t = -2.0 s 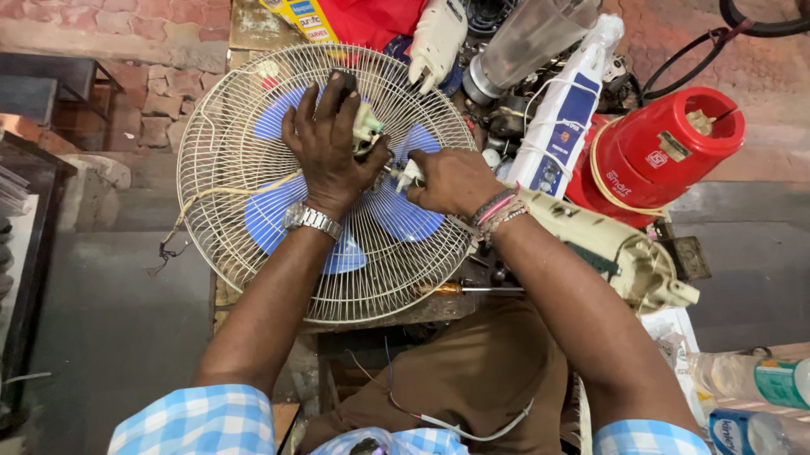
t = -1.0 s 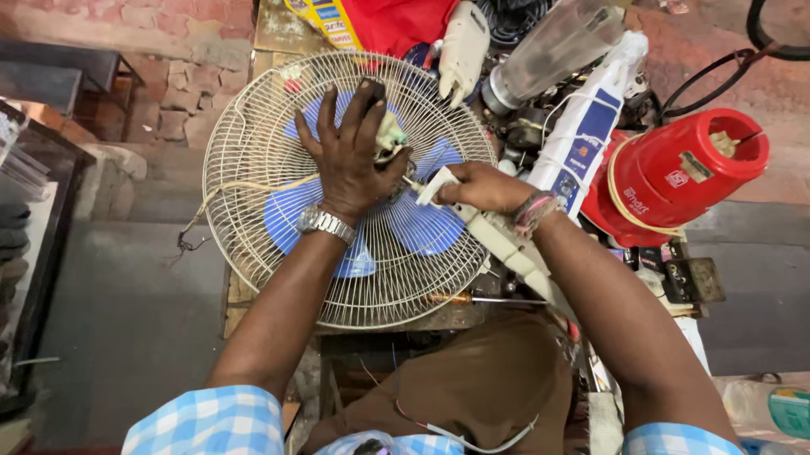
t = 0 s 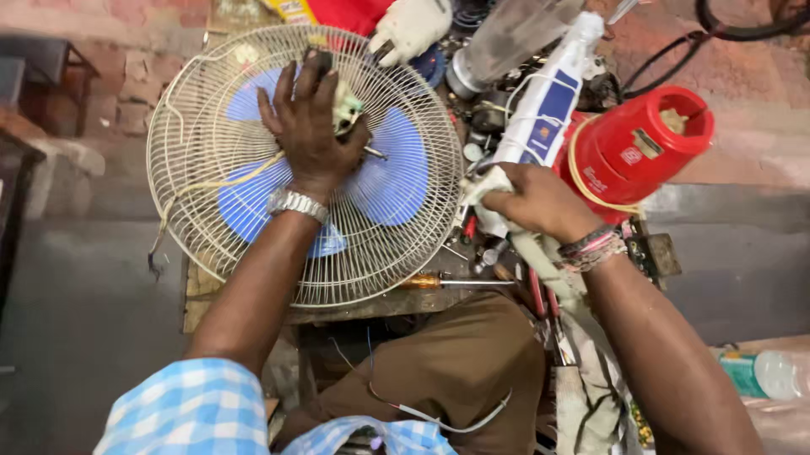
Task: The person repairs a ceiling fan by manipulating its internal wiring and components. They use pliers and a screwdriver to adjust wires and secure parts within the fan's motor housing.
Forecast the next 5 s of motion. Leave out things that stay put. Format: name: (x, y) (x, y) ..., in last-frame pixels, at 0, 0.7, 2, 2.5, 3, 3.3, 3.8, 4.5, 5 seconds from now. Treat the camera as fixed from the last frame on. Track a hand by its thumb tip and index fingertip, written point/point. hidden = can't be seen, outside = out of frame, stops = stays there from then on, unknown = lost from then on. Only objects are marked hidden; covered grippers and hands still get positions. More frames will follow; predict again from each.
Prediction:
cream plastic fan base housing: (566, 310) (488, 324) (458, 337) (521, 170) (531, 103) (539, 102) (563, 100) (563, 108) (556, 104)
amber-handled screwdriver: (443, 281) (443, 281) (443, 281) (443, 281) (443, 281) (459, 283) outside outside outside
left hand: (366, 115)/(336, 71) (409, 181)/(385, 147) (421, 208)/(423, 184) (465, 47)/(461, 16) (545, 125)/(548, 59) (550, 148)/(566, 52) (568, 147)/(596, 45) (571, 154)/(598, 55) (566, 149)/(588, 48)
right hand: (494, 200)/(496, 192) (463, 222)/(507, 158) (505, 328)/(515, 296) (526, 314)/(543, 300) (446, 298)/(446, 281) (398, 285)/(392, 272) (766, 272)/outside outside outside

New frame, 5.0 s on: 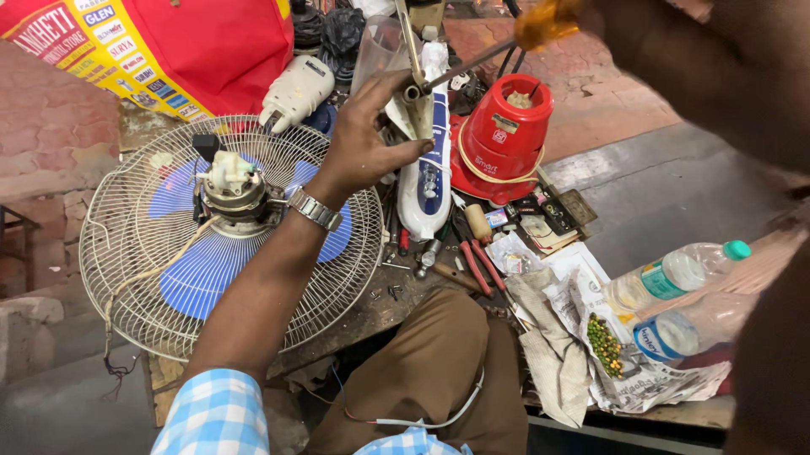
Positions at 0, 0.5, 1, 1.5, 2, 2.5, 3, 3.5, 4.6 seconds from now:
cream plastic fan base housing: (408, 116) (411, 124) (406, 122) (402, 124) (404, 131) (400, 151) (387, 171) (382, 178) (372, 169)
amber-handled screwdriver: (521, 38) (498, 47) (506, 39) (490, 48) (474, 58) (458, 68) (510, 206) (497, 276) (497, 231)
left hand: (430, 147)/(411, 70) (431, 152)/(417, 81) (435, 149)/(405, 80) (431, 150)/(410, 88) (436, 160)/(412, 98) (429, 181)/(410, 121) (430, 231)/(444, 177) (421, 251)/(440, 209) (416, 228)/(429, 181)
right hand: (595, 19)/(579, 18) (538, 30)/(537, 29) outside/(612, 6) unknown

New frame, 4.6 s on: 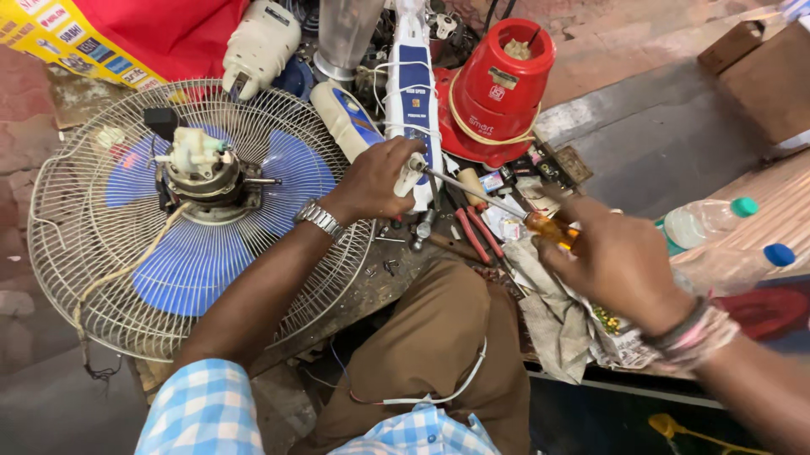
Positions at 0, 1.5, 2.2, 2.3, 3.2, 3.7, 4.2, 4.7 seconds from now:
amber-handled screwdriver: (521, 215) (494, 188) (505, 202) (523, 203) (504, 218) (518, 212) (503, 209) (505, 209)
left hand: (409, 199)/(421, 147) (404, 182)/(410, 131) (407, 201)/(423, 157) (410, 203)/(424, 158) (416, 206)/(423, 170) (415, 198)/(423, 163) stops
right hand: (558, 240)/(541, 196) (533, 223)/(518, 195) (545, 233)/(526, 196) (548, 217)/(545, 176) (549, 231)/(529, 217) (538, 234)/(533, 200) (546, 237)/(524, 205) (553, 245)/(524, 209)

